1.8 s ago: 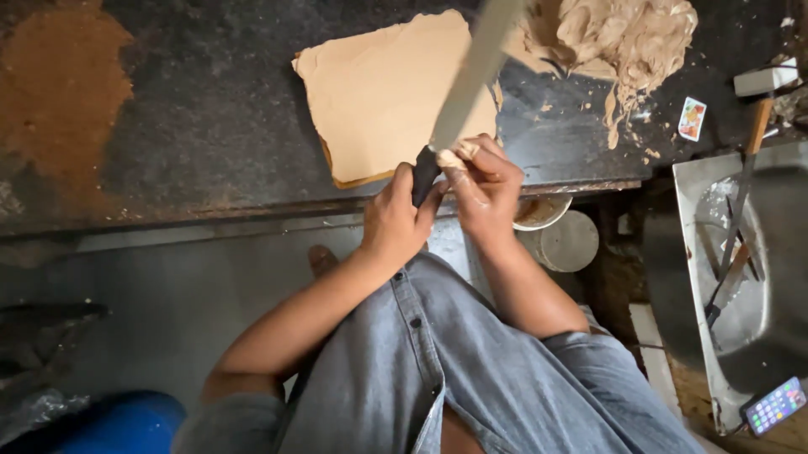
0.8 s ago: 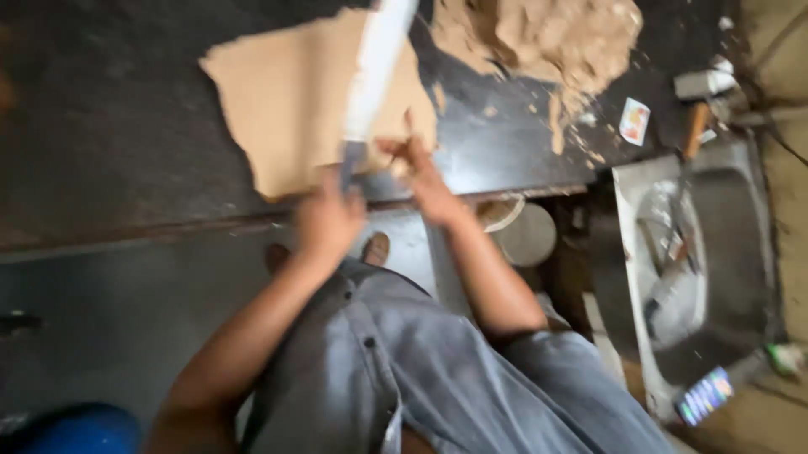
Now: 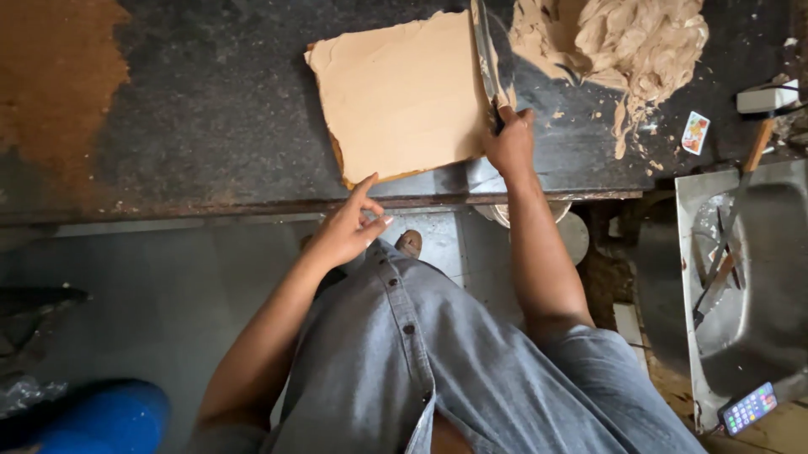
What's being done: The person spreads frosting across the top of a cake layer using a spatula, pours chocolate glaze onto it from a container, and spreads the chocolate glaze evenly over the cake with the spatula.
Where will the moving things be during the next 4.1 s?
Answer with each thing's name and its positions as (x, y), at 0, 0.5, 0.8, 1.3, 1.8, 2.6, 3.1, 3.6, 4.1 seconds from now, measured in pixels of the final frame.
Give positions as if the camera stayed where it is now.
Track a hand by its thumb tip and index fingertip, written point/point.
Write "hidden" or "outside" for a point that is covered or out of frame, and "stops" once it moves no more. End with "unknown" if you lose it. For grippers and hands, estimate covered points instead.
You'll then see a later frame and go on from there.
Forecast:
long metal spatula with black handle: (486, 69) (403, 79) (342, 119) (448, 99) (516, 153) (531, 124) (507, 132) (425, 129) (312, 208)
left hand: (390, 222)/(373, 173) (372, 228)/(358, 181) (354, 234)/(349, 193) (444, 221)/(439, 196) (442, 231)/(441, 219) (394, 248)/(384, 209) (377, 249)/(368, 214) (344, 257)/(338, 228) (337, 282)/(336, 255)
right hand: (489, 129)/(498, 103) (425, 134)/(425, 113) (382, 161)/(378, 145) (440, 162)/(435, 154) (728, 116)/(738, 101) (529, 168)/(536, 168) (510, 179)/(516, 179) (441, 176)/(442, 171) (345, 235)/(334, 223)

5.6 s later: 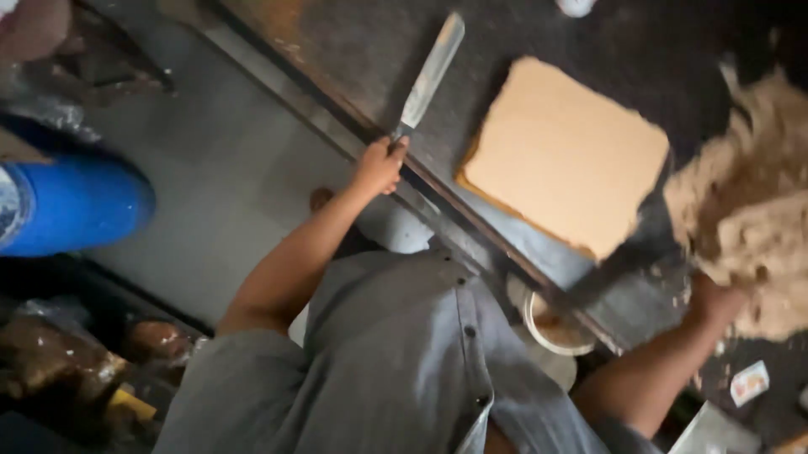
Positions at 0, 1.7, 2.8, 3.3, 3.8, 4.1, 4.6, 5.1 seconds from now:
left hand: (407, 132)/(401, 153) outside outside outside outside outside outside (346, 334)/(358, 360)
right hand: (800, 304)/outside outside outside outside outside outside outside (265, 340)/(310, 336)

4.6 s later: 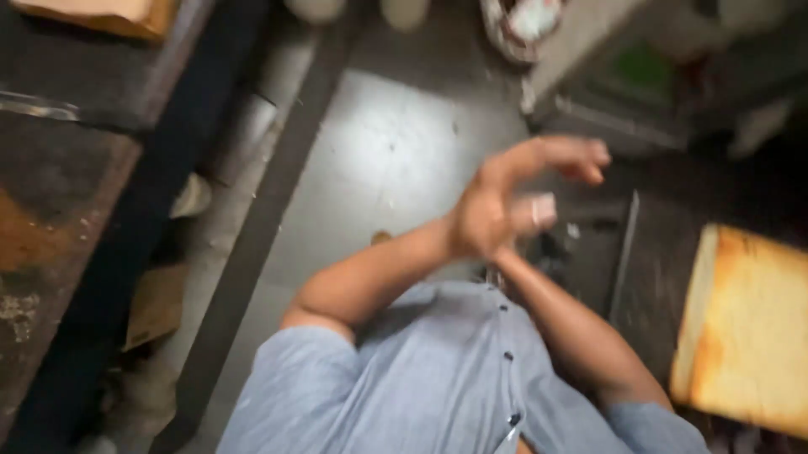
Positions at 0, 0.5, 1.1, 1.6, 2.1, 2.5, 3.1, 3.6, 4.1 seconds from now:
long metal spatula with black handle: hidden hidden (45, 104) outside outside outside outside outside (414, 109)
left hand: (542, 210)/(576, 154) (292, 63)/(329, 57) (112, 289)/(126, 281) outside outside outside outside (41, 116)/(9, 119) (337, 175)/(349, 175)
right hand: (474, 206)/(463, 185) (307, 124)/(284, 79) (114, 130)/(78, 97) outside outside outside outside (141, 8)/outside (416, 184)/(458, 160)

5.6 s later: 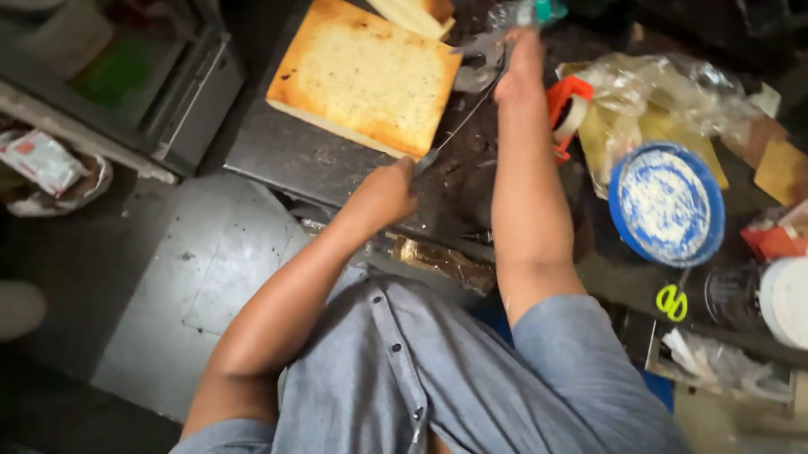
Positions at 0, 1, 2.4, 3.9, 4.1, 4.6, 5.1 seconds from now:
long metal spatula with black handle: (454, 131) outside outside outside outside outside outside
left hand: (407, 196)/(405, 176) outside outside outside outside outside outside
right hand: (518, 24)/(509, 22) outside outside outside outside outside outside

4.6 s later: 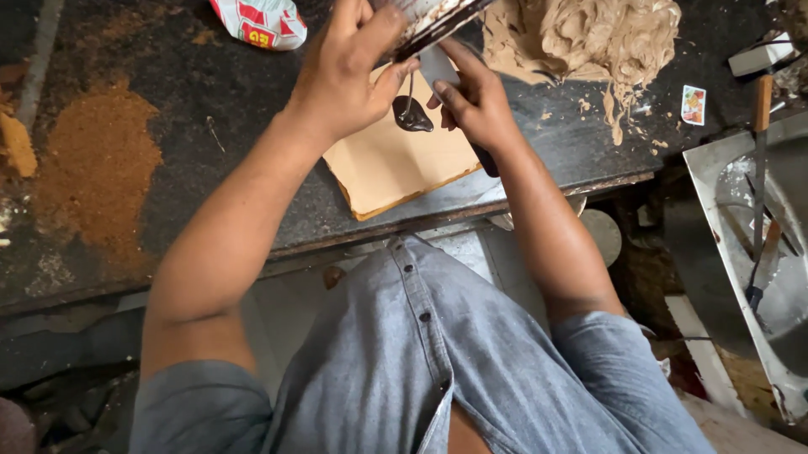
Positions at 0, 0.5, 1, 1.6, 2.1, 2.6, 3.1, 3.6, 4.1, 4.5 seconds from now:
long metal spatula with black handle: (442, 73) (438, 51) (413, 119) (445, 127) (438, 138) (438, 140) (417, 142) (409, 165) (416, 129) (355, 15)
white tub of chocolate glaze: (427, 15) (369, 22) (257, 36) (203, 103) (210, 105) (211, 105) (209, 105) (209, 105) (231, 85) (272, 28)
left hand: (405, 65)/(397, 29) (351, 13)/(330, 20) (233, 52)/(204, 46) (199, 143)/(195, 153) (200, 143)/(198, 152) (199, 142)/(199, 152) (198, 141)/(198, 152) (201, 144)/(197, 153) (235, 134)/(211, 135) (244, 71)/(216, 73)
right hand: (439, 85)/(441, 38) (453, 84)/(448, 39) (442, 154)/(434, 124) (463, 172)/(465, 149) (449, 175)/(452, 159) (451, 178)/(452, 159) (433, 181)/(434, 162) (435, 206)/(434, 185) (459, 174)/(444, 145) (410, 75)/(370, 14)

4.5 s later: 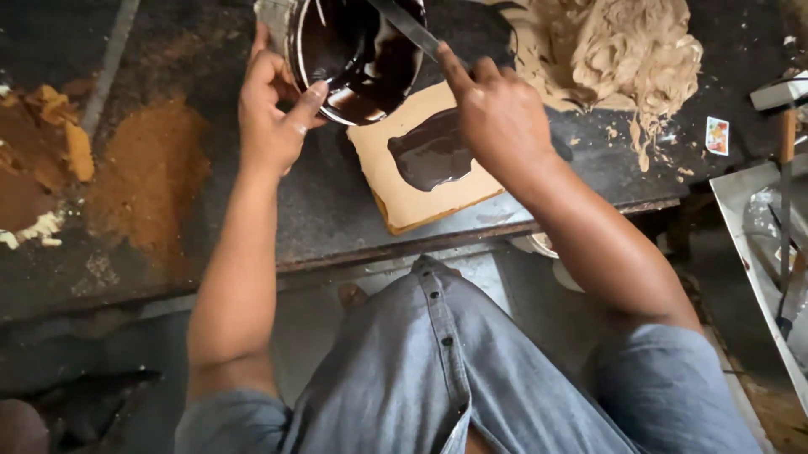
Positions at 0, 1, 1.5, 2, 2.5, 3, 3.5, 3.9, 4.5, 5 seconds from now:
long metal spatula with black handle: (429, 44) (478, 44) (469, 97) (483, 51) (490, 70) (489, 74) (478, 106) (485, 108) (486, 91) (449, 82)
white tub of chocolate glaze: (347, 53) (423, 43) (418, 31) (420, 42) (449, 18) (478, 8) (478, 29) (494, 30) (427, 25) (368, 60)
left hand: (324, 90)/(298, 91) (377, 86)/(360, 71) (383, 90)/(359, 77) (390, 90)/(363, 81) (420, 80)/(395, 81) (447, 78)/(426, 74) (449, 89)/(432, 81) (463, 82)/(449, 61) (443, 27)/(427, 12) (357, 55)/(338, 60)
right hand: (473, 99)/(443, 44) (495, 105)/(475, 59) (495, 117)/(478, 82) (497, 110)/(479, 67) (513, 100)/(496, 72) (512, 116)/(493, 79) (485, 121)/(473, 98) (490, 119)/(474, 104) (509, 126)/(495, 105) (478, 126)/(464, 88)

